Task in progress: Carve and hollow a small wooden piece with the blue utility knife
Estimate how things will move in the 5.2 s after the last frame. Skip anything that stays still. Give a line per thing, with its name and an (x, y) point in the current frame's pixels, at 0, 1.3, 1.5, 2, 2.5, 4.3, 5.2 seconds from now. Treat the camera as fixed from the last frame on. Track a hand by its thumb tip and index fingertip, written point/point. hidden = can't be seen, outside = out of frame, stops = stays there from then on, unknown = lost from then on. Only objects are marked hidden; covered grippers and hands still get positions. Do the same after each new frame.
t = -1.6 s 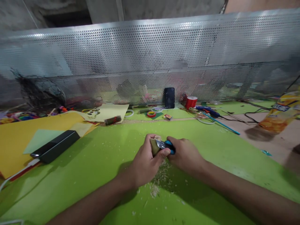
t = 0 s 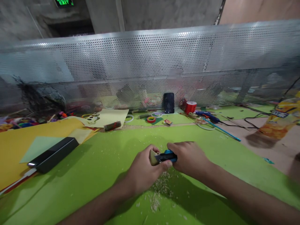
small hollow wooden tube: (154, 157) (153, 157) (153, 156) (153, 155) (153, 156) (147, 149) (148, 149)
blue utility knife: (171, 156) (170, 155) (170, 155) (169, 155) (170, 156) (177, 160) (178, 161)
left hand: (170, 162)/(160, 157) (170, 160)/(160, 155) (171, 159)/(160, 155) (169, 159)/(157, 150) (170, 161)/(160, 148) (162, 150)/(154, 145) (162, 151)/(154, 145)

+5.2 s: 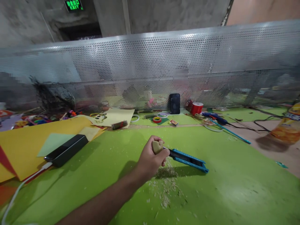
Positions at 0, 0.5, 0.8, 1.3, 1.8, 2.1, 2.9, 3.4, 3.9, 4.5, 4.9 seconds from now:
small hollow wooden tube: (157, 148) (156, 147) (156, 147) (156, 152) (157, 157) (159, 159) (163, 151) (162, 150) (161, 148) (163, 149) (166, 152)
blue utility knife: (187, 160) (183, 158) (178, 156) (182, 150) (181, 154) (182, 153) (183, 154) (186, 164) (192, 170) (195, 171) (188, 162)
left hand: (170, 150)/(162, 144) (169, 149)/(162, 144) (168, 149)/(162, 143) (163, 138)/(161, 142) (157, 140)/(164, 146) (161, 145)/(164, 148) (167, 160)/(170, 146) (169, 157)/(169, 144) (168, 154)/(166, 143) (168, 153)/(167, 146) (173, 158)/(171, 147)

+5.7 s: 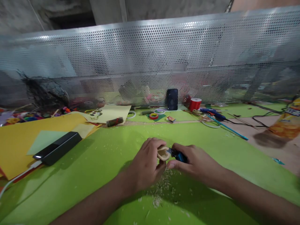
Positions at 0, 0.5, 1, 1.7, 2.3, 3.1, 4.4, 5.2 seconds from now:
small hollow wooden tube: (163, 153) (166, 157) (167, 158) (168, 160) (168, 161) stops
blue utility knife: (181, 157) (183, 156) (184, 159) (185, 161) (185, 163) (182, 160) (182, 161) (183, 163)
left hand: (169, 162)/(167, 145) (170, 165)/(169, 150) (169, 165)/(170, 151) (173, 169)/(172, 156) (173, 170)/(170, 158) (160, 160)/(165, 157) (158, 160)/(166, 153) (170, 169)/(170, 158)
right hand: (165, 162)/(175, 160) (168, 165)/(178, 157) (168, 164)/(180, 163) (169, 169)/(180, 165) (170, 168)/(180, 164) (168, 165)/(183, 166) (168, 167)/(183, 167) (168, 174)/(176, 166)

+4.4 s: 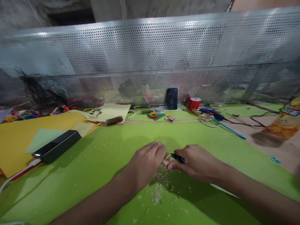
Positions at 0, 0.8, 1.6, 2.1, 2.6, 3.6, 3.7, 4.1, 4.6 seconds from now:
small hollow wooden tube: (166, 161) (168, 161) (164, 155) (168, 159) (167, 158) (166, 158) (166, 158) (166, 160) (166, 162)
left hand: (158, 158)/(165, 151) (169, 167)/(169, 157) (161, 157)/(164, 150) (167, 166)/(168, 154) (168, 166)/(168, 153) (167, 167)/(166, 153) (167, 167)/(166, 154) (156, 162)/(164, 156) (157, 163)/(166, 153)
right hand: (167, 165)/(182, 165) (167, 172)/(175, 165) (166, 160)/(178, 158) (166, 169)/(176, 158) (166, 167)/(177, 159) (165, 168)/(178, 158) (165, 167)/(178, 160) (165, 166)/(179, 165) (165, 168)/(178, 166)

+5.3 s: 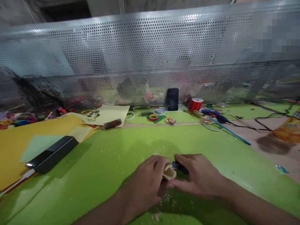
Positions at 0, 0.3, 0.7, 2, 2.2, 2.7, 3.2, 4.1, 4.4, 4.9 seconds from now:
left hand: (170, 182)/(171, 167) (179, 186)/(172, 168) (179, 185)/(172, 167) (166, 171)/(165, 168) (164, 170)/(165, 165) (167, 175)/(167, 168) (162, 172)/(166, 169) (166, 178)/(168, 173) (162, 176)/(166, 174) (166, 172)/(166, 165)
right hand: (166, 182)/(179, 171) (168, 185)/(181, 172) (168, 185)/(182, 170) (168, 180)/(184, 170) (168, 177)/(184, 169) (169, 181)/(183, 170) (169, 179)/(184, 173) (168, 183)/(183, 173) (168, 182)/(184, 174) (169, 174)/(183, 170)

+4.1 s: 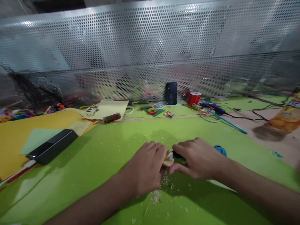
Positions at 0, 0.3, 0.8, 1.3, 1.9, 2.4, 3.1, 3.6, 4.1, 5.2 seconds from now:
small hollow wooden tube: (168, 159) (168, 161) (166, 155) (160, 150) (164, 161) (165, 161) (160, 154) (152, 162) (154, 161) (159, 148)
blue utility knife: (181, 157) (181, 159) (180, 154) (184, 154) (193, 176) (191, 174) (185, 159) (181, 153) (196, 148) (180, 150)
left hand: (165, 165)/(166, 160) (160, 163)/(165, 161) (165, 158)/(164, 152) (168, 158)/(167, 150) (186, 170)/(173, 161) (187, 170)/(174, 163) (180, 157)/(173, 156) (152, 135)/(165, 157) (158, 140)/(166, 158) (161, 157)/(163, 145)
right hand: (166, 168)/(180, 160) (166, 167)/(181, 161) (167, 161)/(181, 158) (166, 160)/(179, 153) (170, 188)/(187, 176) (172, 199)/(187, 174) (167, 173)/(176, 163) (166, 167)/(172, 156) (188, 132)/(182, 140) (165, 156)/(168, 149)

